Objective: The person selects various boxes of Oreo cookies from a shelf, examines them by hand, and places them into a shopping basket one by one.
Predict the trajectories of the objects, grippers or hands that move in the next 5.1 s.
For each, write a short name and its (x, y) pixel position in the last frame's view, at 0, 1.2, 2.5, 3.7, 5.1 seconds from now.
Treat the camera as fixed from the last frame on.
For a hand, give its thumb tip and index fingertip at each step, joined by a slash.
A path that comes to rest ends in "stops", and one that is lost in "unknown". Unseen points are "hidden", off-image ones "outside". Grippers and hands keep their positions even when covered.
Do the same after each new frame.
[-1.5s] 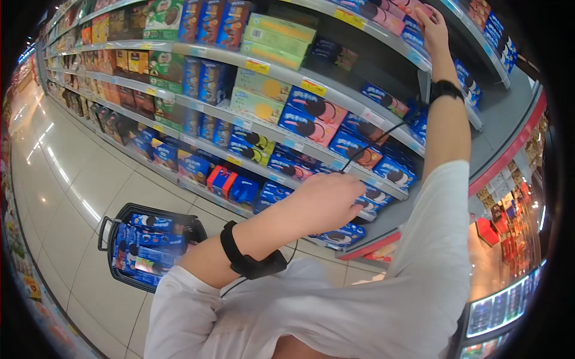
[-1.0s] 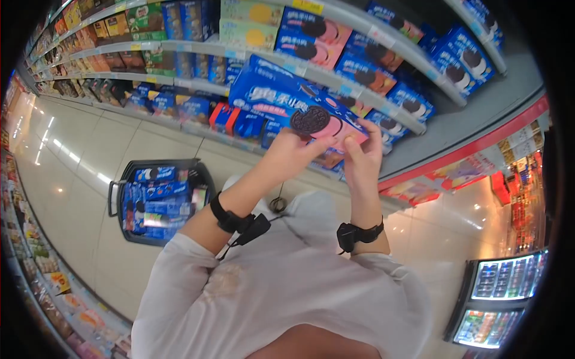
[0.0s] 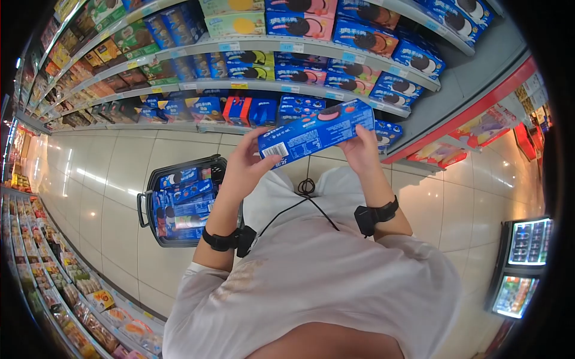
blue and pink Oreo box: (316, 133) (261, 135) (196, 187) (204, 166) (209, 171)
left hand: (279, 159)/(267, 129) (257, 141)/(269, 132) (195, 189)/(196, 189) (215, 176)/(198, 171) (225, 188)/(213, 175)
right hand: (357, 123)/(349, 108) (304, 172)/(299, 152) (258, 182)/(252, 172) (277, 174)/(272, 169) (277, 176)/(272, 171)

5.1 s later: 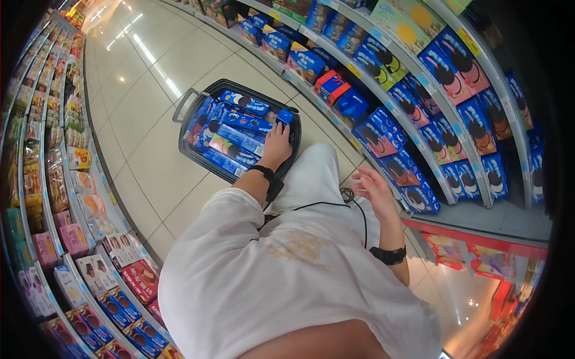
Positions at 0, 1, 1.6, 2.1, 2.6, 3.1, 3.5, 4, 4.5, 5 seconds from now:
left hand: (288, 144)/(286, 126) (325, 167)/(325, 151) (380, 183)/(389, 175) (416, 143)/(429, 136) (399, 119)/(406, 114) (395, 128)/(397, 125) (398, 137)/(400, 132) (400, 134)/(402, 132) (392, 145)/(393, 139) (420, 191)/(429, 172)
right hand: (362, 178)/(357, 169) (377, 206)/(374, 194) (467, 164)/(464, 148) unknown

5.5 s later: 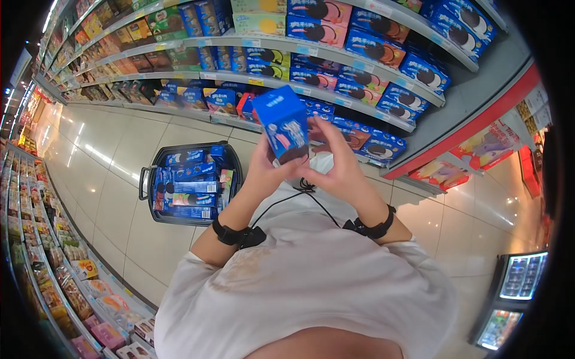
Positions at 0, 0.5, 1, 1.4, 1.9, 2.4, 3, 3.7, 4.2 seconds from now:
blue and pink Oreo box: (284, 126) (308, 143) (279, 143) (309, 152) (315, 137) (314, 136) (295, 137) (297, 142) (298, 143)
left hand: (301, 160)/(288, 130) (285, 193)/(283, 161) (249, 157)/(233, 129) (304, 167)/(294, 126) (301, 168)/(291, 147) (287, 153)/(278, 127) (277, 148)/(255, 116) (279, 158)/(270, 127) (280, 160)/(268, 132)
right hand: (302, 172)/(309, 125) (334, 143)/(344, 104) (313, 160)/(316, 129) (305, 169)/(307, 142) (328, 149)/(336, 110) (340, 129)/(341, 115) (336, 127)/(327, 121) (332, 126)/(322, 127) (336, 126)/(324, 128)

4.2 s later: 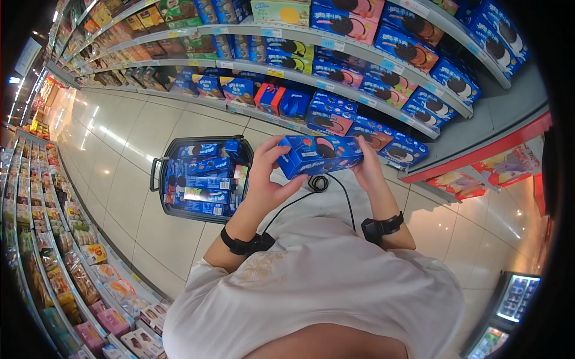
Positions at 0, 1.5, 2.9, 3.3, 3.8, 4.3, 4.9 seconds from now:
blue and pink Oreo box: (320, 155) (319, 150) (296, 159) (290, 166) (285, 183) (253, 159) (241, 155)
left hand: (300, 176)/(288, 147) (272, 152)/(262, 125) (294, 187)/(276, 141) (300, 188)/(289, 160) (290, 201)/(282, 168) (222, 151)/(210, 144) (213, 162)/(228, 164)
right hand: (362, 137)/(349, 137) (358, 156)/(371, 118) (342, 147)/(321, 149) (317, 169)/(319, 132) (306, 175)/(297, 140) (281, 153)/(279, 132) (266, 145)/(266, 137)

